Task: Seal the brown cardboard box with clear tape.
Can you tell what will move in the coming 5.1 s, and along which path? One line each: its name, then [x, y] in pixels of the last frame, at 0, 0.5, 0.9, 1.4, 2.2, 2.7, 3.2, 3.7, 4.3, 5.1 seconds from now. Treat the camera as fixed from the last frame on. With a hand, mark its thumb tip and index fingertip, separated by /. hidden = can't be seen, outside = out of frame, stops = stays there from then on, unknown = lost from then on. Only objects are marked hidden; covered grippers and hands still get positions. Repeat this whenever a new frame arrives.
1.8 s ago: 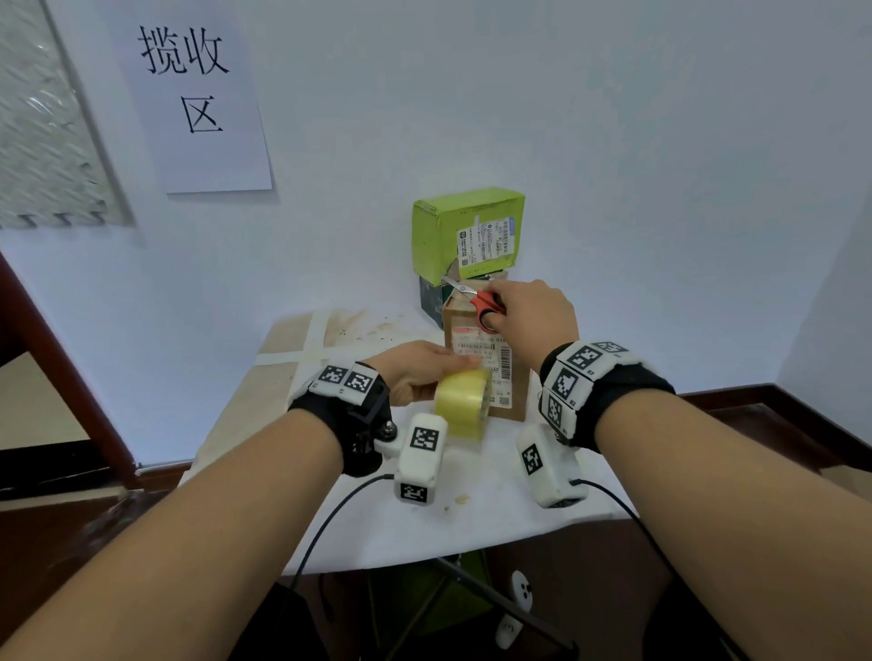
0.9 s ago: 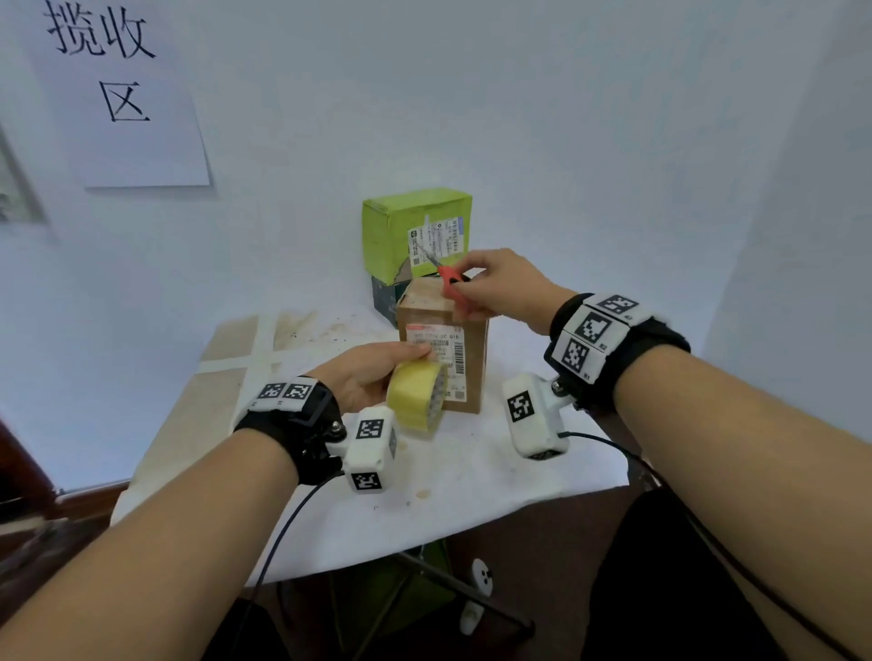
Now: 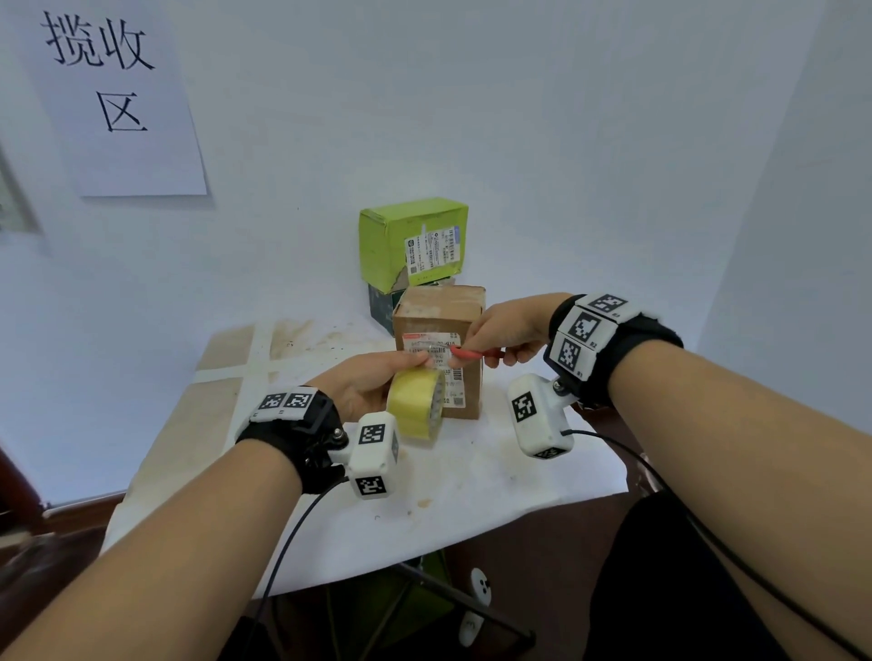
roll of yellowish clear tape: [416, 402] [420, 404] [419, 401] [417, 402] [373, 396] [346, 363] [358, 376] stops
red-handled scissors: [463, 353] [471, 353] [457, 352] [456, 356] [450, 356] [528, 407] [527, 402] [515, 400] [504, 407] hidden
left hand: [433, 359]/[435, 368] [438, 361]/[439, 371] [435, 357]/[441, 368] [436, 358]/[442, 369] [409, 358]/[407, 366] [387, 342]/[376, 351] [396, 345]/[384, 356] [394, 345]/[382, 354] stops
right hand: [446, 365]/[472, 366] [466, 369]/[477, 367] [442, 366]/[464, 360] [439, 369]/[462, 365] [438, 376]/[456, 372] [525, 417]/[547, 422] [522, 402]/[542, 405] [515, 412]/[528, 407] [504, 389]/[519, 399] [401, 324]/[417, 316]

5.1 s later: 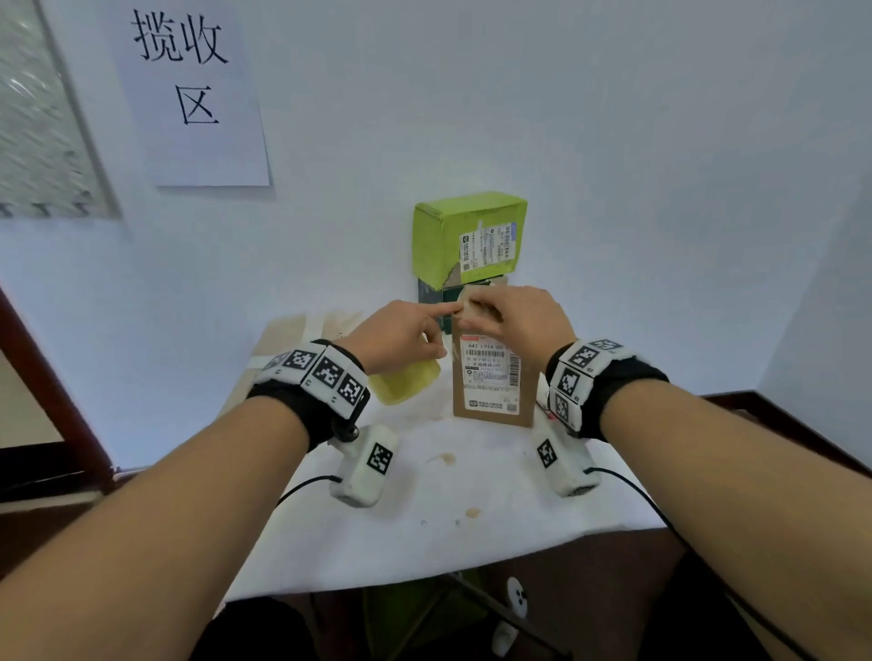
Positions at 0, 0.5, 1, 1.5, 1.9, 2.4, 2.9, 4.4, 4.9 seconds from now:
brown cardboard box: [495, 363] [496, 359] [497, 355] [496, 356] [512, 371] [512, 371] [513, 363] [492, 380] [487, 381]
roll of yellowish clear tape: [405, 377] [405, 376] [413, 377] [425, 392] [446, 343] [500, 367] [575, 398] [568, 374] [561, 370]
left hand: [443, 350]/[433, 360] [442, 348]/[431, 358] [454, 345]/[452, 349] [464, 347]/[460, 359] [464, 281]/[468, 297] [507, 300]/[486, 335] [499, 341]/[508, 303] [528, 332]/[528, 326] [554, 280]/[537, 305]
right hand: [457, 324]/[473, 317] [463, 328]/[467, 302] [519, 302]/[519, 295] [530, 291]/[524, 282] [482, 267]/[474, 296] [496, 313]/[491, 307] [583, 352]/[588, 356] [564, 326]/[565, 331] [549, 316]/[552, 320]

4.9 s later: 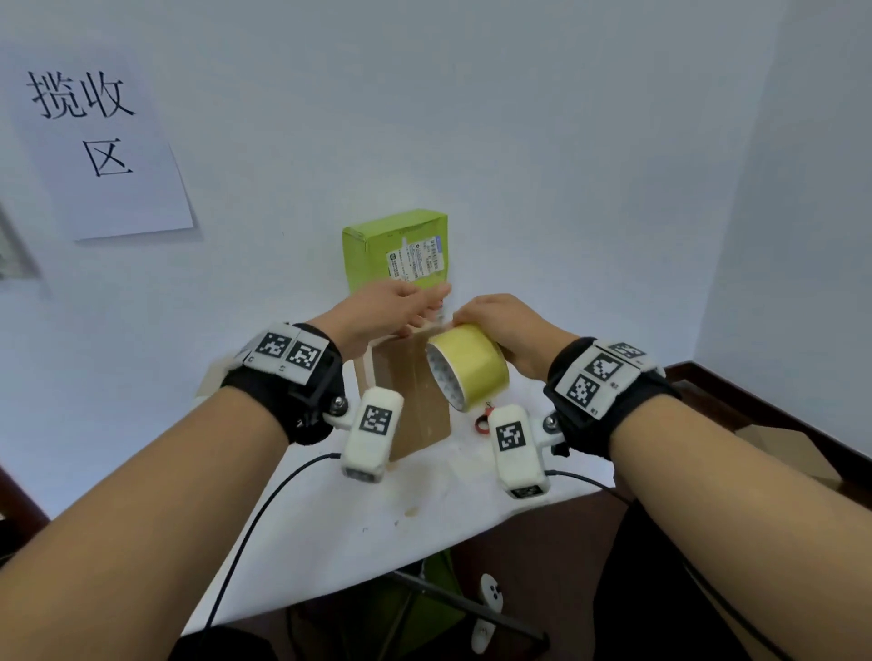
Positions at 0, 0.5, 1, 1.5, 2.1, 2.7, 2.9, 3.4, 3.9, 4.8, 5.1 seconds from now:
roll of yellowish clear tape: [467, 367] [453, 357] [453, 364] [436, 357] [437, 338] [443, 344] [444, 344] [442, 354] [456, 397] [438, 409] [437, 409]
left hand: [449, 287]/[443, 311] [435, 300]/[427, 307] [423, 283]/[414, 291] [405, 291]/[398, 297] [404, 294]/[400, 301] [407, 304]/[396, 292] [382, 299]/[394, 294] [400, 316]/[424, 312] [398, 322]/[420, 315] [435, 335]/[430, 325] [440, 343]/[428, 330]
right hand: [451, 320]/[453, 323] [439, 299]/[451, 320] [436, 314]/[448, 333] [430, 318]/[435, 332] [430, 304]/[438, 323] [429, 307]/[438, 325] [431, 305]/[441, 325] [434, 308]/[443, 332] [441, 340]/[452, 360] [438, 359]/[447, 381] [439, 357]/[448, 379]

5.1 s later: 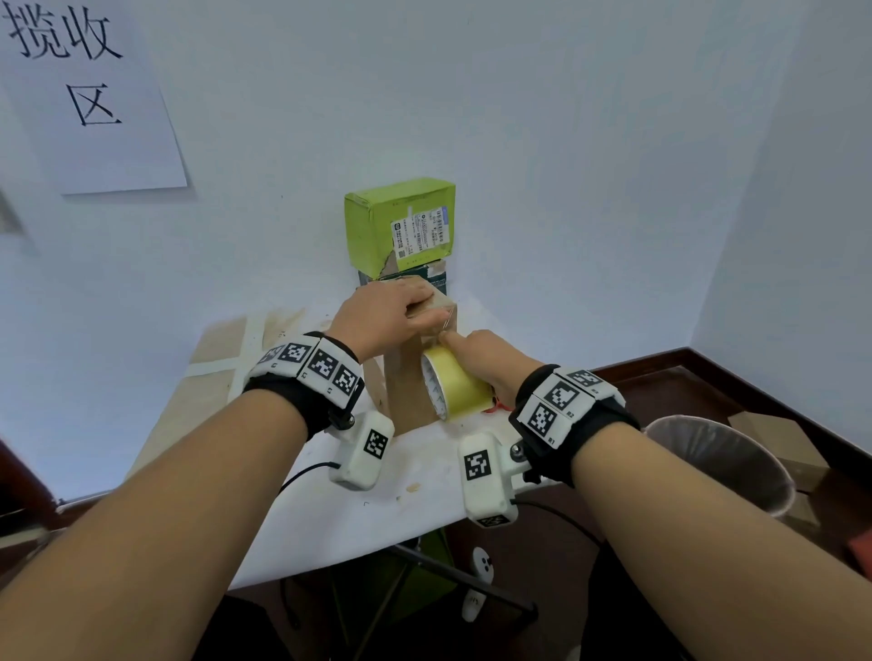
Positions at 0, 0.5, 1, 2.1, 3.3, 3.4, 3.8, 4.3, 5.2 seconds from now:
brown cardboard box: [409, 360] [409, 359] [403, 359] [402, 342] [399, 332] [401, 332] [399, 337] [419, 337] [419, 337]
roll of yellowish clear tape: [455, 380] [443, 370] [443, 370] [443, 370] [396, 386] [397, 387] [387, 398] [388, 392] [388, 388]
red-handled scissors: [495, 406] [495, 406] [494, 393] [432, 273] [416, 294] [419, 294] [414, 296] [448, 279] [441, 341]
left hand: [449, 315]/[436, 302] [443, 319]/[431, 284] [438, 321]/[428, 284] [369, 271]/[373, 312] [413, 335]/[421, 350] [413, 338]/[421, 348] [411, 349]/[414, 360] stops
right hand: [446, 331]/[455, 354] [513, 344]/[513, 362] [494, 400]/[513, 389] [425, 279]/[420, 274] [418, 311]/[415, 287] [419, 311]/[417, 285] [416, 311]/[415, 292] [438, 287]/[439, 286] [423, 351]/[436, 372]

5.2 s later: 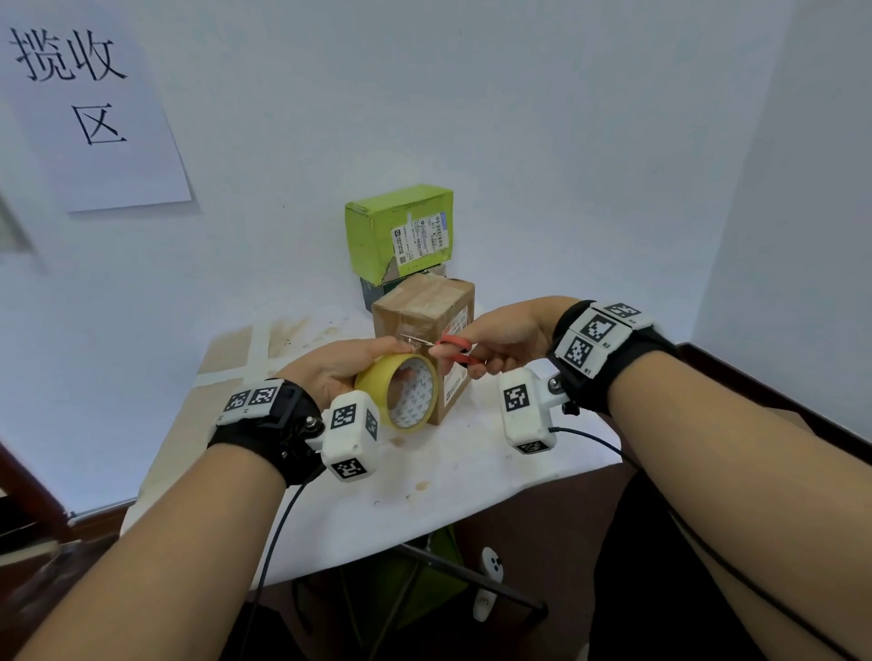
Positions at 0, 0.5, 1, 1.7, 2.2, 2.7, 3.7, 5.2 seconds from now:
brown cardboard box: [428, 338] [428, 338] [428, 338] [428, 338] [422, 351] [415, 350] [415, 350] [430, 300]
roll of yellowish clear tape: [398, 391] [396, 390] [391, 398] [315, 418] [347, 420] stops
red-handled scissors: [447, 345] [439, 344] [440, 345] [508, 405] [497, 400] [496, 392] stops
left hand: [413, 352]/[416, 365] [413, 352]/[414, 365] [415, 362]/[417, 370] [339, 383]/[337, 363] [383, 321]/[409, 296] [400, 312]/[415, 301] [395, 317]/[411, 303] [350, 333]/[367, 304]
right hand: [429, 355]/[442, 375] [420, 357]/[441, 369] [431, 362]/[441, 369] [500, 421]/[520, 423] [500, 403]/[516, 401] [430, 294]/[437, 280] [407, 331]/[427, 295] [488, 315]/[484, 276]

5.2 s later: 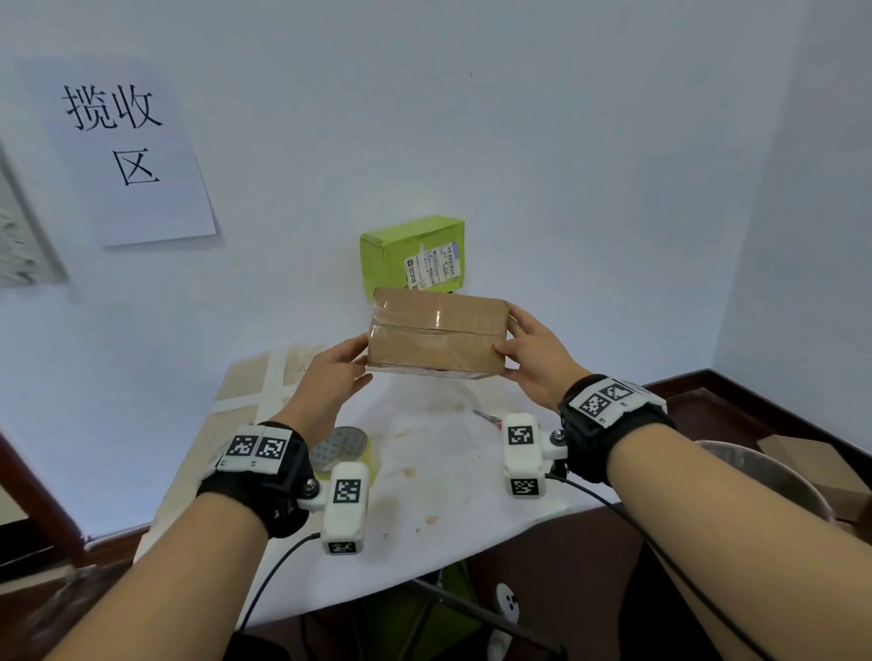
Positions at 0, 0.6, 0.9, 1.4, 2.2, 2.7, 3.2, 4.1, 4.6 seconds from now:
brown cardboard box: [437, 333] [447, 347] [457, 356] [452, 372] [441, 360] [430, 377] stops
red-handled scissors: [490, 418] [490, 418] [490, 418] [490, 418] [490, 418] [490, 418] [499, 429] [490, 344] [461, 357]
left hand: [361, 362]/[379, 333] [379, 345]/[385, 350] [391, 369]/[389, 357] [400, 344]/[393, 329] [414, 349]/[410, 325] [422, 415]/[428, 368] [416, 417]/[426, 372] [438, 396]/[431, 381] [430, 405]/[429, 366]
right hand: [497, 344]/[493, 305] [509, 370]/[511, 336] [507, 343]/[515, 341] [497, 376]/[510, 366] [486, 366]/[496, 366] [481, 392]/[479, 393] [499, 426]/[516, 430] [495, 318]/[493, 309] [457, 317]/[454, 326]

